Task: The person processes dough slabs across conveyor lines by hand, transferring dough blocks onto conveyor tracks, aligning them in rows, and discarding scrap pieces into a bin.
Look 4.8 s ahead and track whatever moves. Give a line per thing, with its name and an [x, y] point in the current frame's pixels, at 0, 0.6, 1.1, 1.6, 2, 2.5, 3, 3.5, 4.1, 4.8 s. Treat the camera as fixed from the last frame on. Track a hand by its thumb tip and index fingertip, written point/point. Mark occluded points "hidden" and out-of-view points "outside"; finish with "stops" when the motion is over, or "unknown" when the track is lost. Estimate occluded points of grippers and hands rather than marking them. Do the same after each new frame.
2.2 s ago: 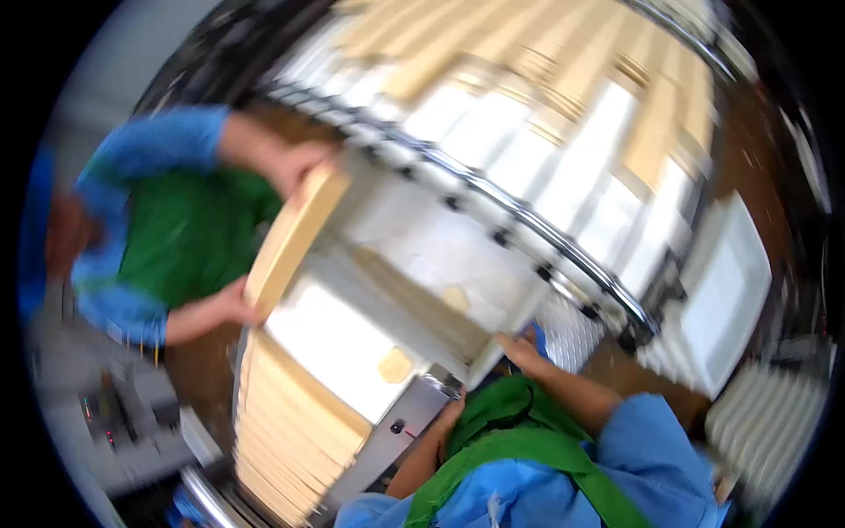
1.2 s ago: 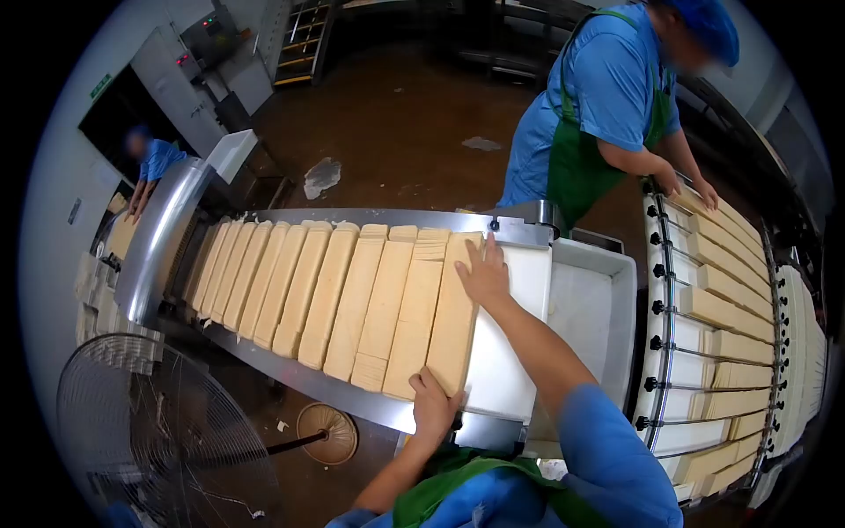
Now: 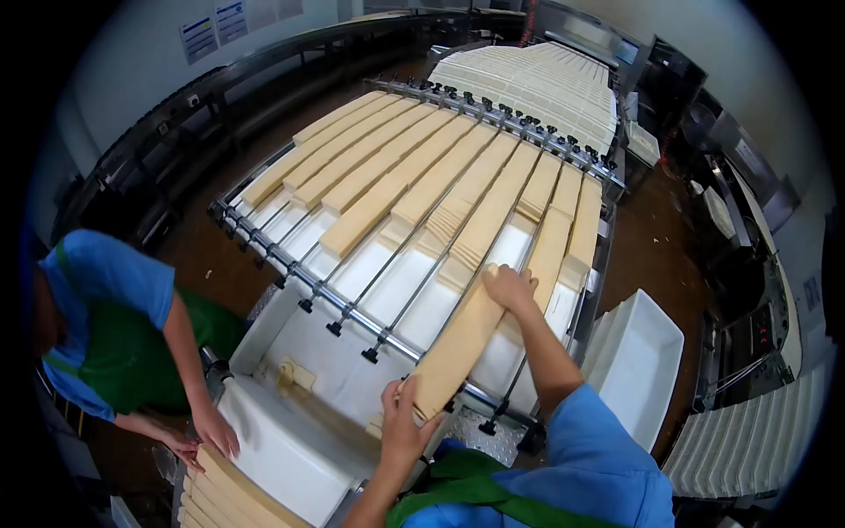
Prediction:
long pale dough slab: [459, 343] [493, 277] [502, 257] [502, 257] [502, 257] [502, 257] [502, 257] [502, 257] [502, 257] hidden
small square dough piece: hidden hidden [483, 312] [399, 388] [412, 388] [371, 404] [456, 354] [528, 304] hidden hidden
left hand: [435, 415]/[412, 380] [472, 338]/[474, 308] [475, 329]/[473, 296] [405, 400]/[378, 370] [417, 403]/[386, 375] [377, 418]/[348, 391] [499, 351]/[491, 351] [522, 304]/[527, 301] [492, 322]/[503, 326] outside
right hand: [483, 274]/[502, 274] [517, 217]/[523, 219] [538, 213]/[561, 208] [550, 215]/[574, 210] [550, 218]/[572, 213] [550, 221]/[565, 214] [550, 216]/[564, 214] [566, 212]/[569, 211] [516, 307]/[524, 274] [368, 418]/[345, 401]

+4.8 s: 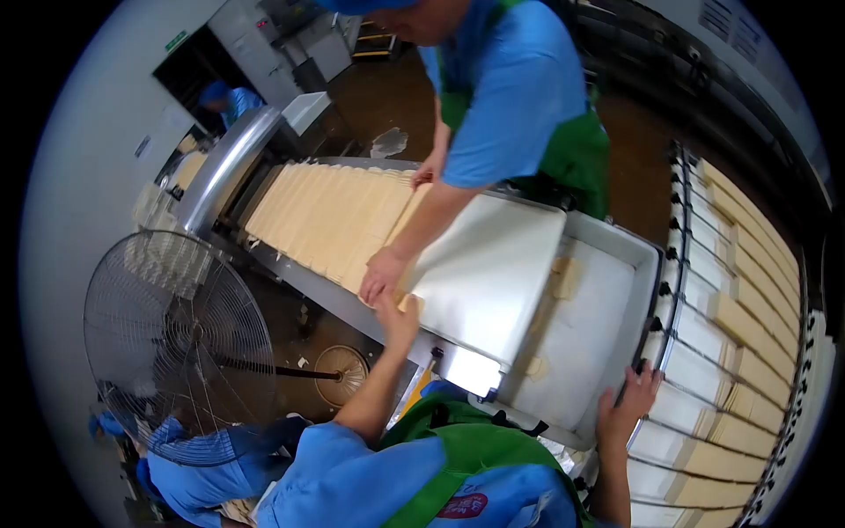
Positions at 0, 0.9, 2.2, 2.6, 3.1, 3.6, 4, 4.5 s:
long pale dough slab: [387, 238] [372, 218] [640, 524] [661, 527] [668, 521] [681, 520] hidden hidden
left hand: [412, 297]/[395, 286] [382, 280]/[357, 262] [555, 517]/[581, 522] [587, 518]/[608, 521] [617, 496]/[643, 503] [524, 356]/[531, 337] [348, 288]/[340, 281] [359, 272]/[340, 261]
right hand: [612, 392]/[632, 370] [395, 190]/[413, 172] [670, 516]/[663, 522] [687, 514]/[683, 519] [685, 498]/[699, 501] [644, 397]/[646, 394] [468, 327]/[471, 328] [363, 249]/[367, 238]

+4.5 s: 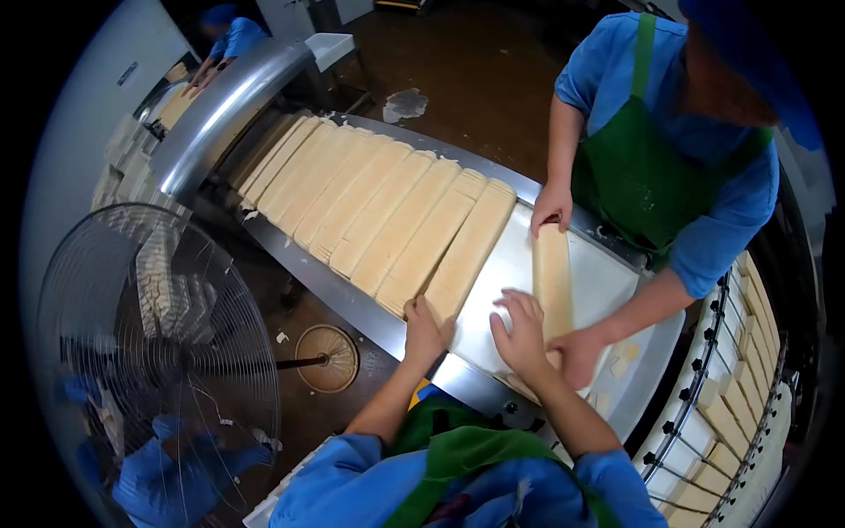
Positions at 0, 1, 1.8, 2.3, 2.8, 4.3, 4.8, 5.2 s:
long pale dough slab: [470, 251] [545, 311] [654, 440] [660, 442] [686, 461] hidden hidden hidden
long pale dough slab: hidden hidden hidden hidden hidden [442, 226] [454, 239] [558, 303]
left hand: [448, 318]/[419, 295] [511, 354]/[503, 310] [654, 462]/[687, 442] [663, 464]/[686, 446] [670, 458]/[687, 448] [435, 306]/[402, 274] [437, 313]/[411, 274] [501, 344]/[490, 302]
right hand: [495, 318]/[501, 303] [590, 280]/[622, 287] [700, 460]/[692, 466] [702, 463]/[697, 469] [688, 451]/[703, 450] [460, 237]/[477, 217] [480, 199]/[506, 190] [584, 274]/[617, 284]

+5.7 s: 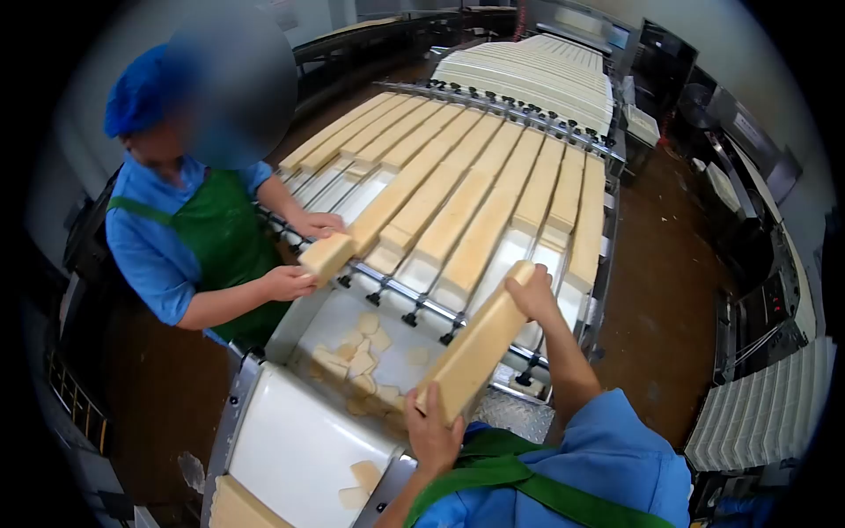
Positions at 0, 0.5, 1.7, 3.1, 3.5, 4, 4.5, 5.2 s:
long pale dough slab: [478, 343] [541, 297] [548, 286] hidden hidden hidden hidden hidden
long pale dough slab: hidden hidden hidden outside outside [256, 527] [272, 491] [450, 347]
left hand: [456, 417]/[428, 387] [531, 376]/[518, 342] [409, 412]/[384, 401] outside/[321, 520] outside outside outside [437, 411]/[405, 379]
right hand: [506, 280]/[532, 270] [541, 243]/[547, 244] [459, 354]/[478, 299] [356, 519]/[335, 510] outside/[252, 527] [224, 504]/[213, 482] [246, 455]/[247, 422] [487, 274]/[508, 266]

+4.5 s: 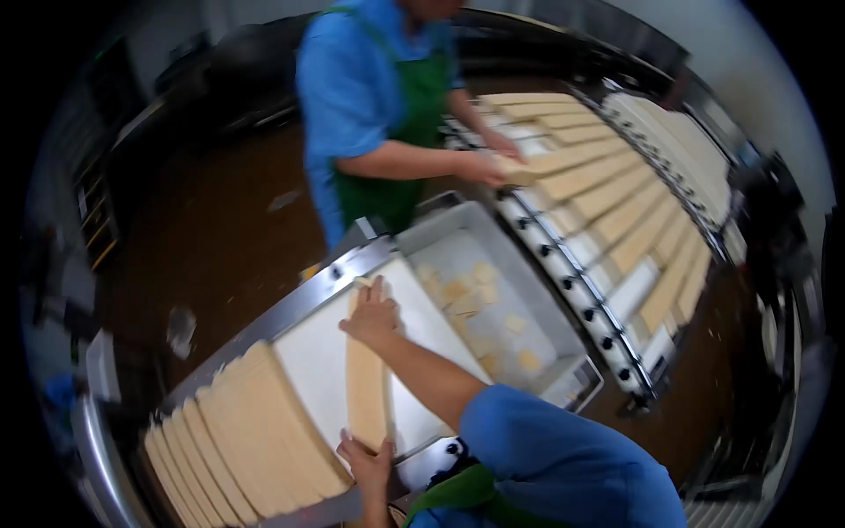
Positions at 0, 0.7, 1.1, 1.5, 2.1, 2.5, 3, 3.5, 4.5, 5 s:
long pale dough slab: [367, 376] [628, 301] [642, 281] [655, 241] [655, 241] hidden hidden hidden hidden hidden
long pale dough slab: hidden hidden hidden hidden [296, 430] [296, 430] [296, 430] [292, 419] [390, 362] [636, 363]
left hand: [388, 445]/[342, 432] [599, 347]/[597, 308] [617, 324]/[623, 293] [599, 323]/[602, 292] [528, 375]/[490, 362] [520, 415]/[484, 388] [364, 487]/[328, 497] [351, 470]/[311, 473] [386, 427]/[347, 411] [610, 402]/[632, 376]
right hand: [345, 326]/[366, 292] [639, 273]/[646, 277] [638, 265]/[650, 257] [633, 263]/[646, 253] [576, 317]/[579, 280] [576, 316]/[576, 278] [508, 374]/[501, 348] [293, 407]/[281, 376] [400, 320]/[434, 290] [670, 326]/[674, 318]

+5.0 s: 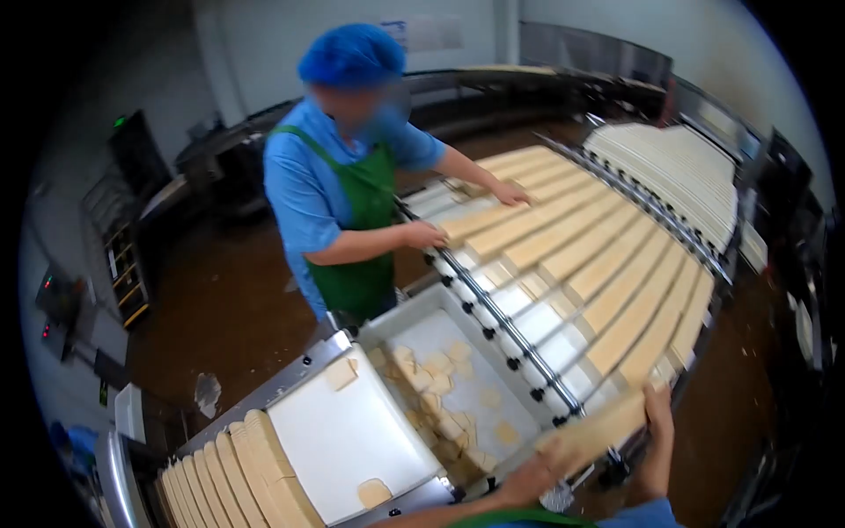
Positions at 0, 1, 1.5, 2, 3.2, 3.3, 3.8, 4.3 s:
long pale dough slab: [601, 429] [652, 387] [663, 374] [663, 374] [663, 374] [663, 374] hidden hidden
long pale dough slab: hidden hidden hidden hidden [277, 486] [277, 486] [277, 486] [288, 470]
left hand: [549, 475]/[571, 450] [641, 435]/[632, 412] [543, 443]/[531, 409] unknown
right hand: [643, 385]/[652, 374] [660, 377]/[671, 364] [594, 430]/[610, 399] unknown

